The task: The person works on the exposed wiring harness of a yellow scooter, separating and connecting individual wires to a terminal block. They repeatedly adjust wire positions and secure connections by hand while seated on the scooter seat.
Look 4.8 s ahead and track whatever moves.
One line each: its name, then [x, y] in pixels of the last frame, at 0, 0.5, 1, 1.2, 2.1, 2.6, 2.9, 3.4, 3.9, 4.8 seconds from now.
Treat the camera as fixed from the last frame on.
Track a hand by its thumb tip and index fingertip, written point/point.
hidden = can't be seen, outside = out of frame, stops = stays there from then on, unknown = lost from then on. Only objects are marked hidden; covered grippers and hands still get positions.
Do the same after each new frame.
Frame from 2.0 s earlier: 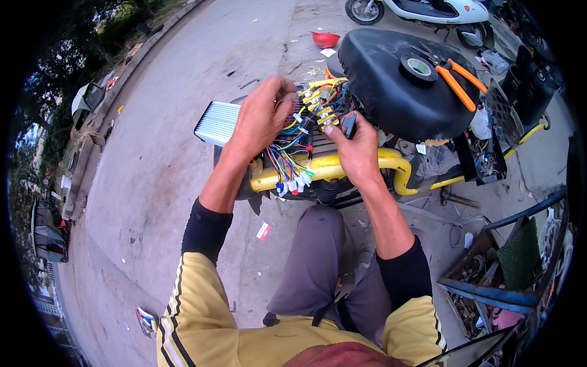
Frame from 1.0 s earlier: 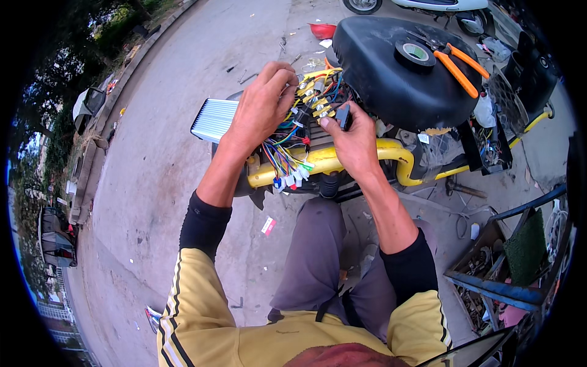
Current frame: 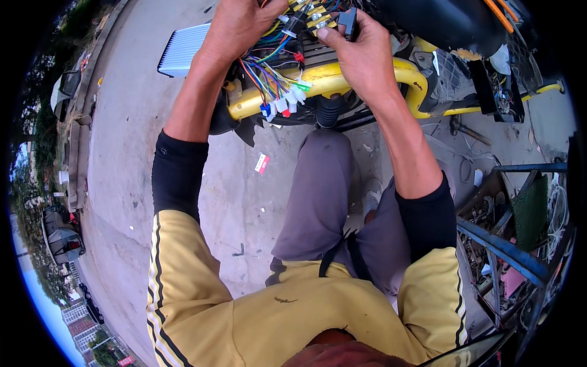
small black plastic cover: [349, 22] [346, 29] [348, 28] [349, 28] [351, 32] [350, 44] [302, 61] [300, 65] [324, 67] [344, 46]
left hand: outside outside outside outside outside outside outside [290, 0]/outside [290, 0]/outside [278, 5]/outside
right hand: [321, 32]/[329, 26] [320, 30]/[326, 20] [321, 29]/[329, 18] [321, 30]/[329, 19] [323, 40]/[332, 33] [317, 38]/[325, 55] [318, 60]/[305, 9] [316, 60]/[297, 21] [330, 63]/[320, 27] [344, 53]/[352, 36]

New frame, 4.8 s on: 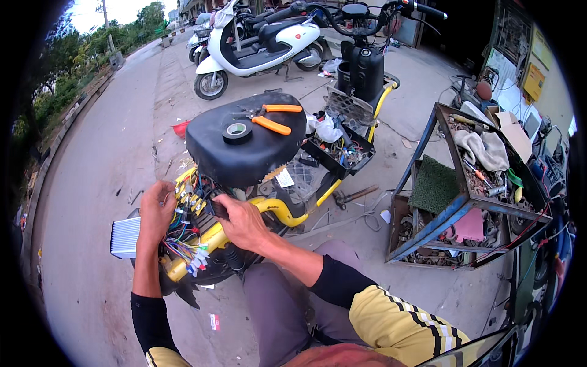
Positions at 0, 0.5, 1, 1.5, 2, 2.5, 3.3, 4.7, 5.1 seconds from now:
small black plastic cover: [218, 209] [223, 210] [290, 214] [307, 170] [311, 164] [299, 178] stops
right hand: [219, 215]/[218, 201] [220, 215]/[222, 201] [282, 228]/[285, 227] [305, 184]/[313, 177] [310, 175]/[319, 160] [320, 202]/[323, 191] [308, 210]/[310, 199] [202, 191]/[192, 193] [202, 191]/[192, 193]

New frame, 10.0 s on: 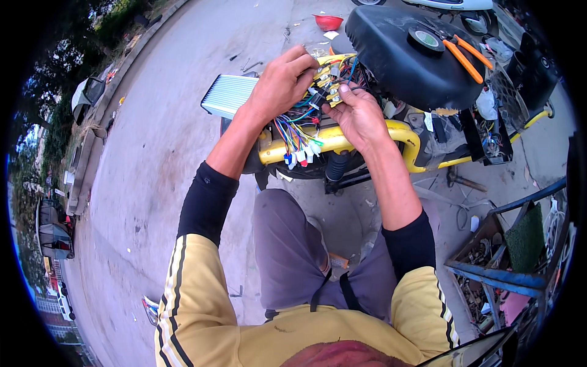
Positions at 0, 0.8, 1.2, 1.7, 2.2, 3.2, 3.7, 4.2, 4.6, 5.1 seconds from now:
right hand: [341, 84]/[333, 78] [342, 84]/[333, 79] [342, 84]/[333, 80] [344, 96]/[339, 98] [322, 78]/[319, 86] [348, 95]/[344, 100] [349, 99]/[351, 92] [335, 98]/[330, 84] stops

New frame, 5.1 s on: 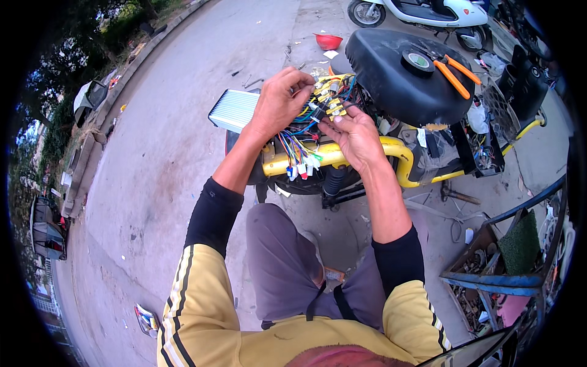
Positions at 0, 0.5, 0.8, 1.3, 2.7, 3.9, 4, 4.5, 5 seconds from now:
right hand: [334, 117]/[331, 101] [333, 117]/[330, 101] [333, 117]/[330, 102] [334, 115]/[330, 99] [332, 105]/[328, 93] stops

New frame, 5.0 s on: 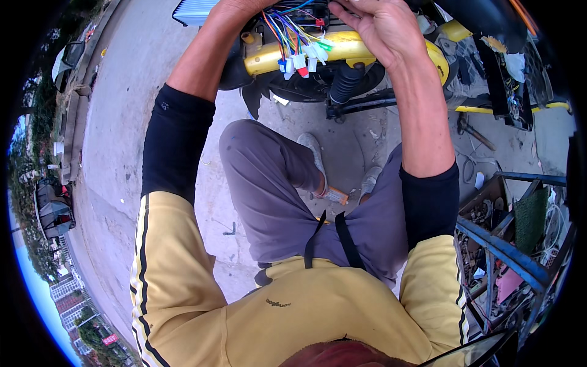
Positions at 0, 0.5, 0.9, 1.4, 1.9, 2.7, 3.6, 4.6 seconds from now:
right hand: outside outside outside outside [348, 0]/outside stops

